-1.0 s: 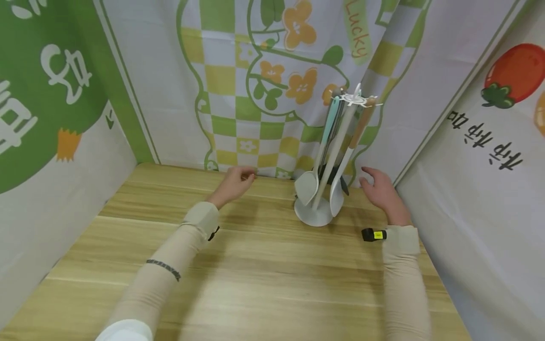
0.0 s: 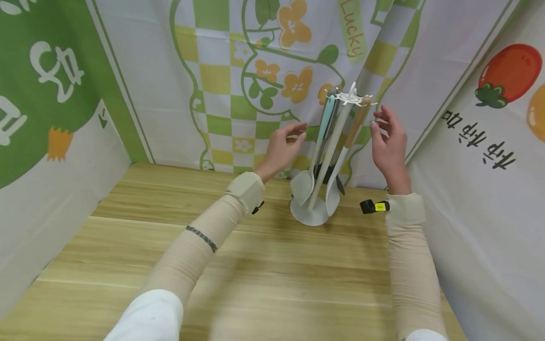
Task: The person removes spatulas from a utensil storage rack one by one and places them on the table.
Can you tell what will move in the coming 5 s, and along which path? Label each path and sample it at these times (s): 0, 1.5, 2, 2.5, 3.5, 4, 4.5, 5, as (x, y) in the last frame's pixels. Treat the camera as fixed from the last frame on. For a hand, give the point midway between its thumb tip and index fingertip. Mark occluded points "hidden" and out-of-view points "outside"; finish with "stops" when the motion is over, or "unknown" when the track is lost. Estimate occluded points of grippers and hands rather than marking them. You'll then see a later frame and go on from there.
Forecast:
dark gray spatula with teal handle: hidden (348, 154) (348, 154) (349, 153) (352, 150) (355, 151) (364, 154) (366, 162)
left hand: (299, 131) (315, 118) stops
right hand: (367, 116) (357, 109) (356, 113) (353, 116) (356, 110) (359, 109) (368, 113) (369, 123)

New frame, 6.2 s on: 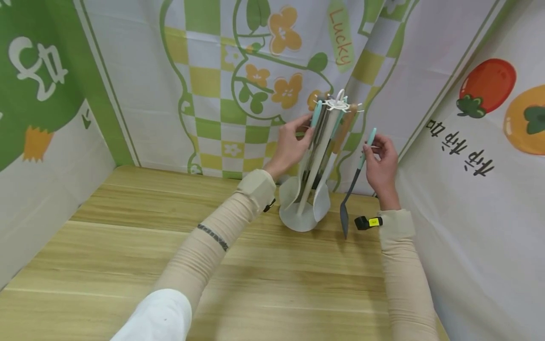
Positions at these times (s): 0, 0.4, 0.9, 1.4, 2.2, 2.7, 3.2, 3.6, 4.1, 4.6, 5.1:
dark gray spatula with teal handle: (354, 181) (355, 188) (352, 198) (349, 210) (346, 218) (344, 226) (343, 236) (341, 241) (340, 241) stops
left hand: (306, 122) (307, 125) (304, 111) (310, 106) (311, 106) (312, 107) (312, 109) stops
right hand: (357, 142) (357, 147) (354, 157) (349, 166) (344, 170) (337, 178) (335, 187) (333, 192) (330, 194) (326, 198) (322, 203)

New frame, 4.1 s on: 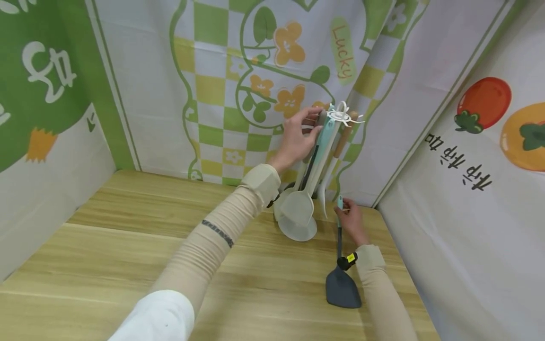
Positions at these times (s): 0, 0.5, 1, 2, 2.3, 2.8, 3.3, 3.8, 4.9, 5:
right hand: (330, 203) (326, 207) (322, 212) (321, 220) (321, 221) (320, 222) (320, 223) (320, 223) (327, 212) (329, 208)

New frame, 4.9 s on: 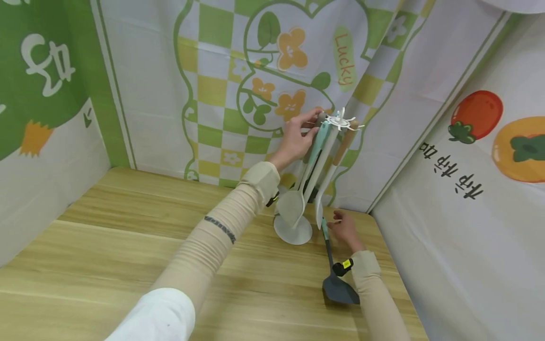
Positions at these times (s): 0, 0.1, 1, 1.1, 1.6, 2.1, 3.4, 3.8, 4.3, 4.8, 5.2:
white spatula with wooden handle: (330, 174) (330, 174) (330, 174) (330, 174) (330, 174) (330, 174) (332, 178) (333, 178) (339, 177) (341, 180) (340, 183)
right hand: (323, 216) (325, 211) (332, 177) (332, 174) (334, 159) (338, 145) (340, 134) (344, 132) (351, 133) (352, 137) (353, 140)

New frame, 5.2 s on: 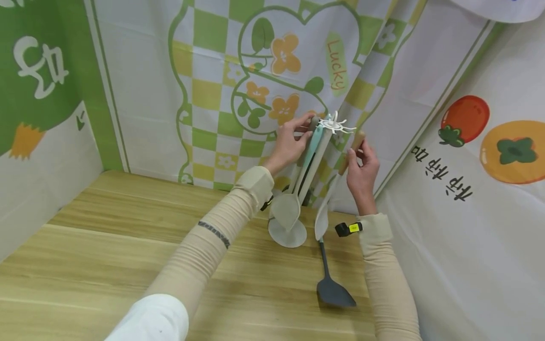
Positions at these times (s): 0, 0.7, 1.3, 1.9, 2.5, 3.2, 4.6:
white spatula with wooden handle: (333, 185) (342, 196) (351, 207) (360, 220) (365, 234) (369, 243) (370, 253)
right hand: (346, 143) (351, 152) (356, 161) (362, 170) (366, 181) (367, 190) (363, 202)

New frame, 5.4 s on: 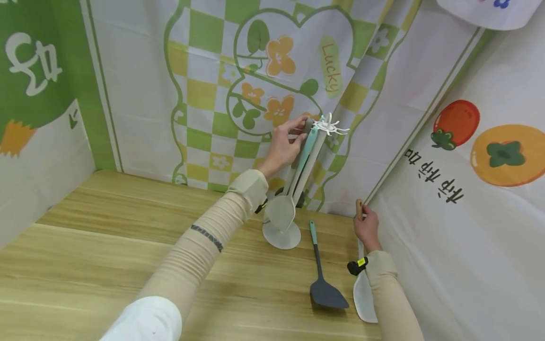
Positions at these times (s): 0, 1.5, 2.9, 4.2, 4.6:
right hand: (350, 210) (342, 221) (336, 231) (344, 231) (345, 214)

